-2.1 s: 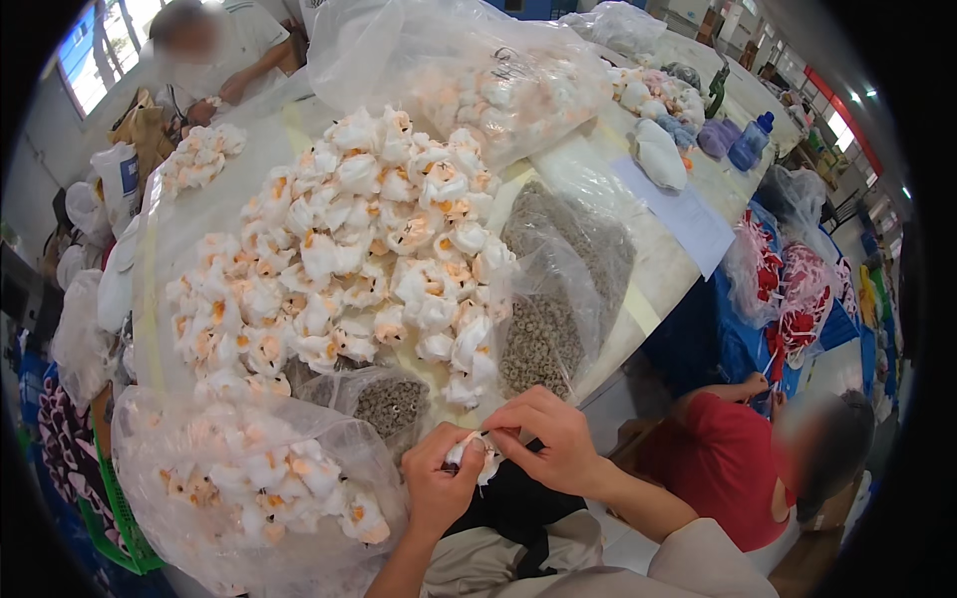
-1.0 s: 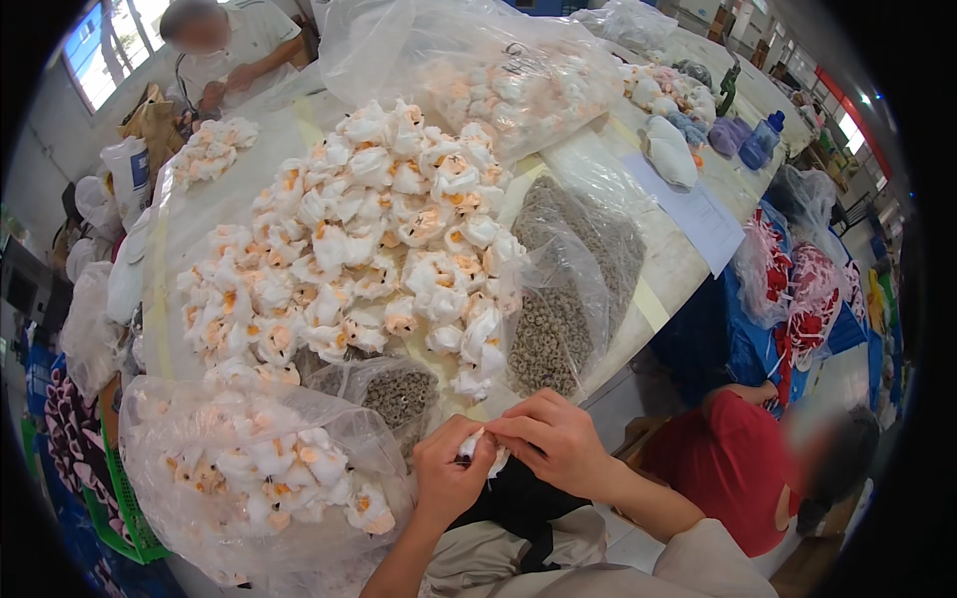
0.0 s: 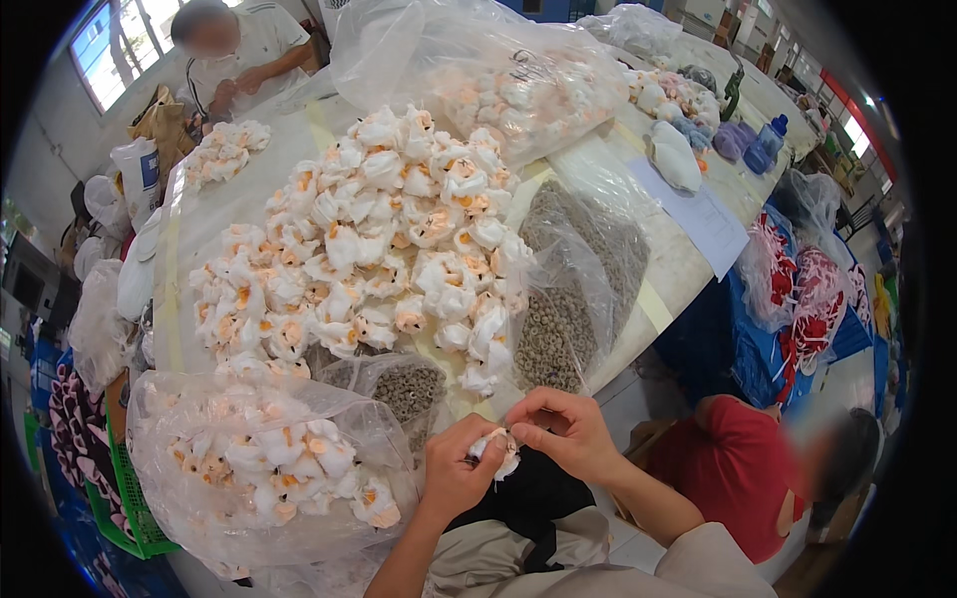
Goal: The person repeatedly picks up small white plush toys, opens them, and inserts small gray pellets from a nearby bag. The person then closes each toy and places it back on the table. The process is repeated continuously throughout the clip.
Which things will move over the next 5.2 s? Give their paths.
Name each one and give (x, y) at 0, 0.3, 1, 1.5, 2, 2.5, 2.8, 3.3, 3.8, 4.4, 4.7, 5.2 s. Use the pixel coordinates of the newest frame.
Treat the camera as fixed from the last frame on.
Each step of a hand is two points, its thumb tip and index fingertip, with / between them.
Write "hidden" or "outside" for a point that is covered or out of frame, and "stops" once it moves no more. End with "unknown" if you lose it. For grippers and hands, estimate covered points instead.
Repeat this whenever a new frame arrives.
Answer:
small white and peach plush toy: (496, 451) (496, 448) (498, 445) (483, 438) (482, 445) (482, 444) (494, 448) (504, 450) (501, 447) (495, 440) stops
left hand: (501, 436)/(500, 435) (500, 432)/(501, 430) (506, 430)/(505, 426) (486, 419)/(489, 406) (499, 433)/(494, 424) (508, 437)/(492, 420) (516, 446)/(508, 429) (512, 438)/(513, 425) (502, 433)/(503, 427) stops
right hand: (517, 431)/(512, 418) (515, 431)/(516, 422) (513, 434)/(511, 425) (505, 442)/(507, 430) (505, 445)/(509, 431) (506, 442)/(512, 432) (520, 438)/(527, 427) (519, 434)/(525, 422) (526, 426)/(529, 417) (539, 375)/(543, 367) (527, 407)/(528, 398) (511, 423)/(511, 414)

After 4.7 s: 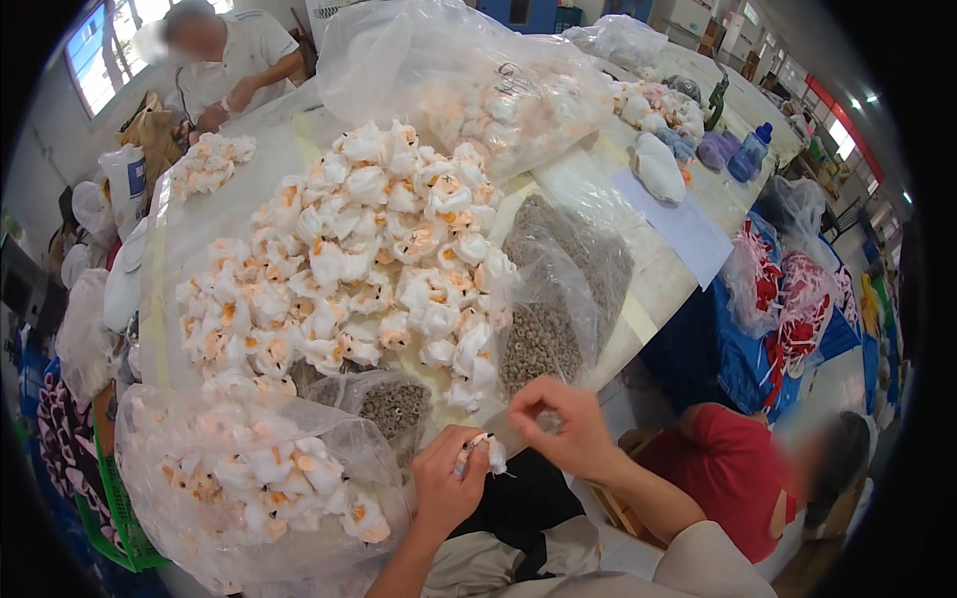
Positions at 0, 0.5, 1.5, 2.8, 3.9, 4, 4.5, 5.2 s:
small white and peach plush toy: (395, 330) (395, 330) (395, 330) (461, 474) (486, 494) (487, 493) (471, 470) (473, 466)
small gray pellet: hidden hidden hidden hidden hidden hidden (511, 412) (486, 447)
left hand: (483, 441)/(480, 437) (485, 442)/(484, 438) (485, 445)/(487, 436) (461, 491)/(447, 466) (497, 485)/(493, 480) (497, 483)/(494, 476) (476, 455)/(474, 458) (477, 450)/(477, 448)
right hand: (514, 421)/(514, 412) (498, 437)/(498, 428) (499, 462)/(483, 440) (470, 467)/(476, 442) (503, 479)/(511, 471) (505, 476)/(512, 467) (520, 420)/(522, 416) (498, 450)/(491, 443)

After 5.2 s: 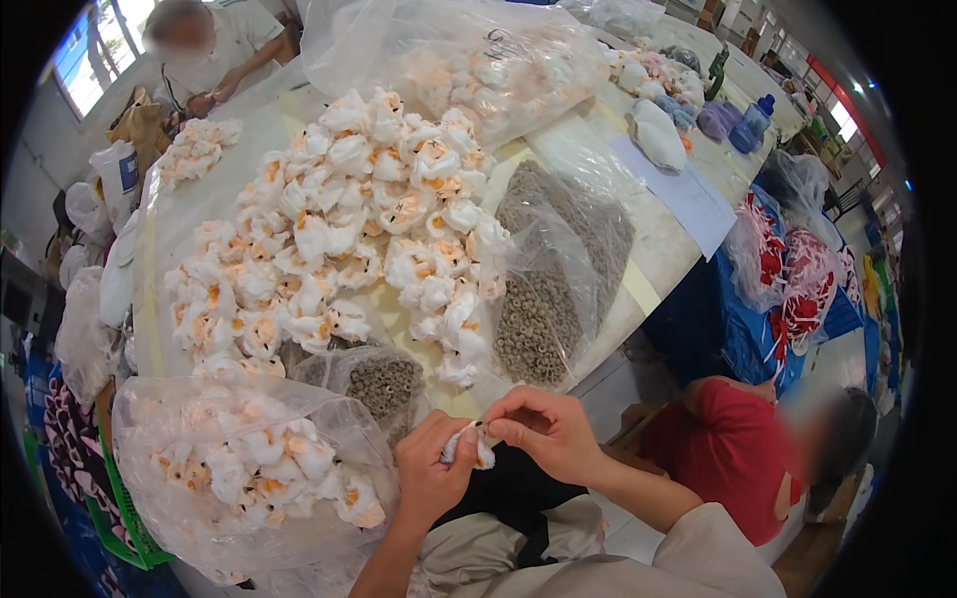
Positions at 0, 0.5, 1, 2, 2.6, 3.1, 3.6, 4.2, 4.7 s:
small white and peach plush toy: (470, 446) (473, 449) (478, 453) (463, 425) (461, 433) (474, 452) (459, 445) stops
left hand: (474, 429)/(473, 426) (478, 432)/(480, 428) (482, 434)/(480, 432) (460, 427)/(461, 411) (467, 425)/(468, 412) (487, 441)/(484, 434) (466, 432)/(464, 432) stops
right hand: (495, 429)/(488, 422) (494, 430)/(495, 419) (496, 436)/(494, 428) (482, 431)/(485, 415) (488, 429)/(493, 418) (496, 435)/(504, 426) (533, 329)/(533, 325) (531, 312)/(533, 308) (535, 322)/(534, 314)

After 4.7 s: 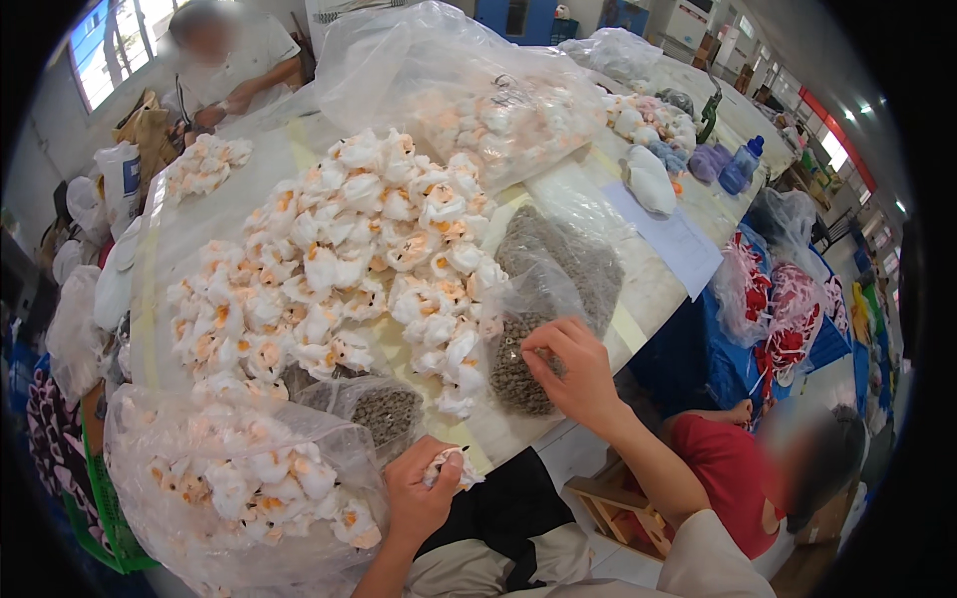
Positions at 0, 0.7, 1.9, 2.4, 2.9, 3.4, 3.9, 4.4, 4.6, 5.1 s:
small white and peach plush toy: hidden hidden hidden (434, 326) (452, 363) (458, 471) (468, 479) (458, 472) (456, 464) (467, 463)
left hand: (456, 455)/(455, 458) (465, 459)/(465, 456) (475, 459)/(471, 453) (282, 479)/(260, 443) (323, 479)/(288, 442) (461, 490)/(428, 466) (478, 500)/(439, 457) (458, 486)/(451, 468) (469, 483)/(467, 464) (469, 479)/(464, 450)
right hand: (531, 358)/(530, 351) (483, 455)/(481, 445) (486, 462)/(475, 449) (423, 340)/(431, 327) (446, 369)/(449, 352) (456, 457)/(448, 447) (465, 450)/(459, 441) (472, 490)/(480, 476) (479, 477)/(486, 464) (498, 464)/(500, 457)

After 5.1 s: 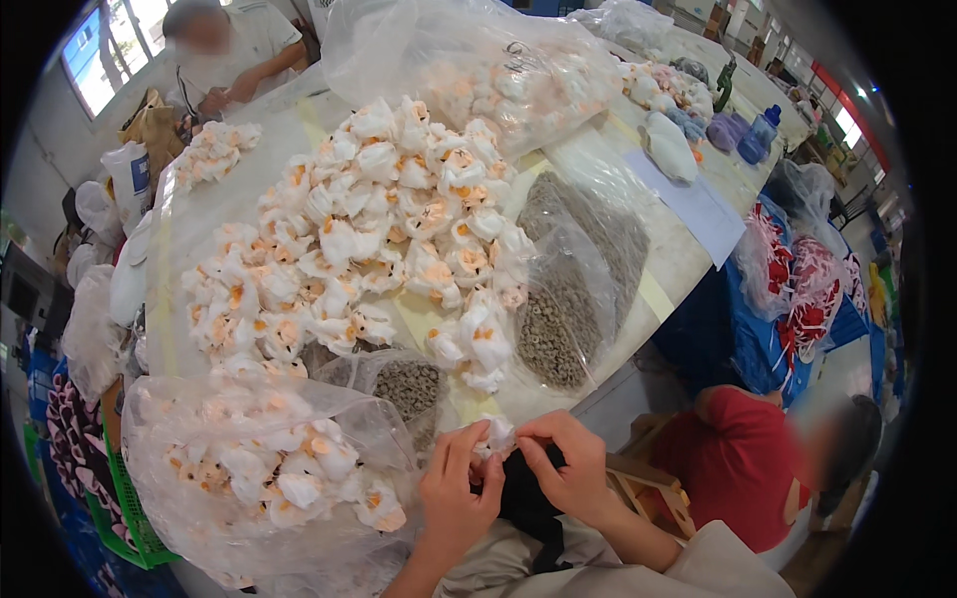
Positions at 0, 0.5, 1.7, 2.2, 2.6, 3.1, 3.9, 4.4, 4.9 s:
small white and peach plush toy: (492, 440) (493, 439) (510, 472) (511, 470) (516, 473) (499, 441) stops
left hand: (494, 456)/(488, 426) (499, 456)/(491, 428) (524, 468)/(523, 452) (527, 462)/(522, 453) (532, 466)/(527, 457) (504, 429)/(499, 432) stops
right hand: (524, 440)/(526, 432) (516, 456)/(521, 443) (532, 459)/(537, 451) (532, 455)/(540, 447) (536, 461)/(544, 452) (551, 338)/(552, 331) (517, 428)/(509, 412) stops

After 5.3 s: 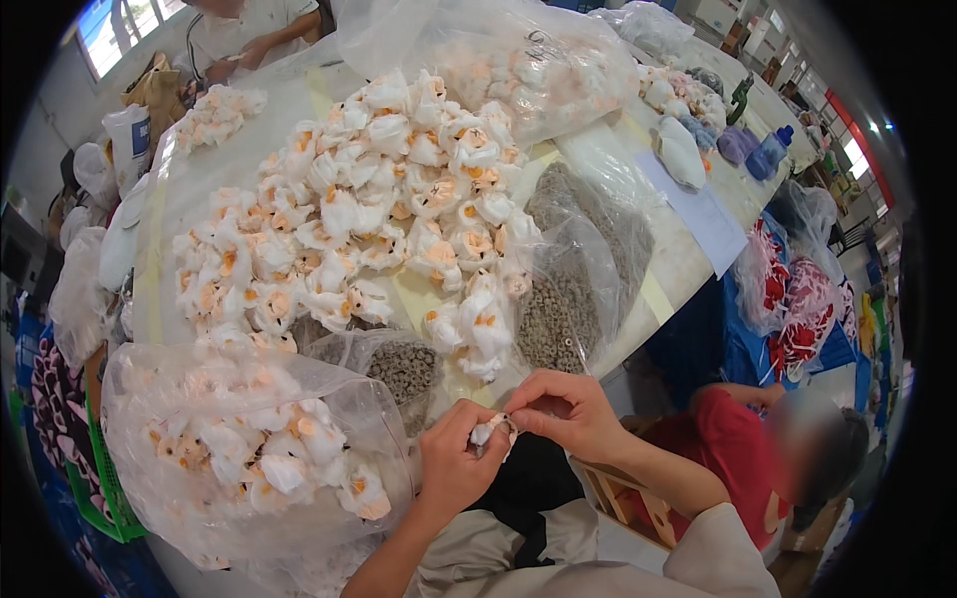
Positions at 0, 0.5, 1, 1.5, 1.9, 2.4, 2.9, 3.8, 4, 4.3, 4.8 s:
small gray pellet: hidden hidden hidden hidden hidden hidden hidden hidden (549, 366) (508, 416) (508, 419)
left hand: (504, 424)/(495, 424) (501, 424)/(492, 422) (498, 420)/(491, 416) (492, 416)/(480, 404) (492, 416)/(495, 400) (509, 436)/(503, 420) (508, 441)/(505, 430) (497, 428)/(490, 427) (497, 425)/(489, 422) stops
right hand: (517, 421)/(510, 408) (514, 421)/(515, 416) (509, 422)/(506, 412) (513, 433)/(513, 418) (501, 436)/(505, 423) (516, 435)/(516, 424) (522, 437)/(526, 429) (543, 376)/(549, 369) (548, 372)/(552, 366) (517, 420)/(514, 411) (519, 416)/(510, 411)

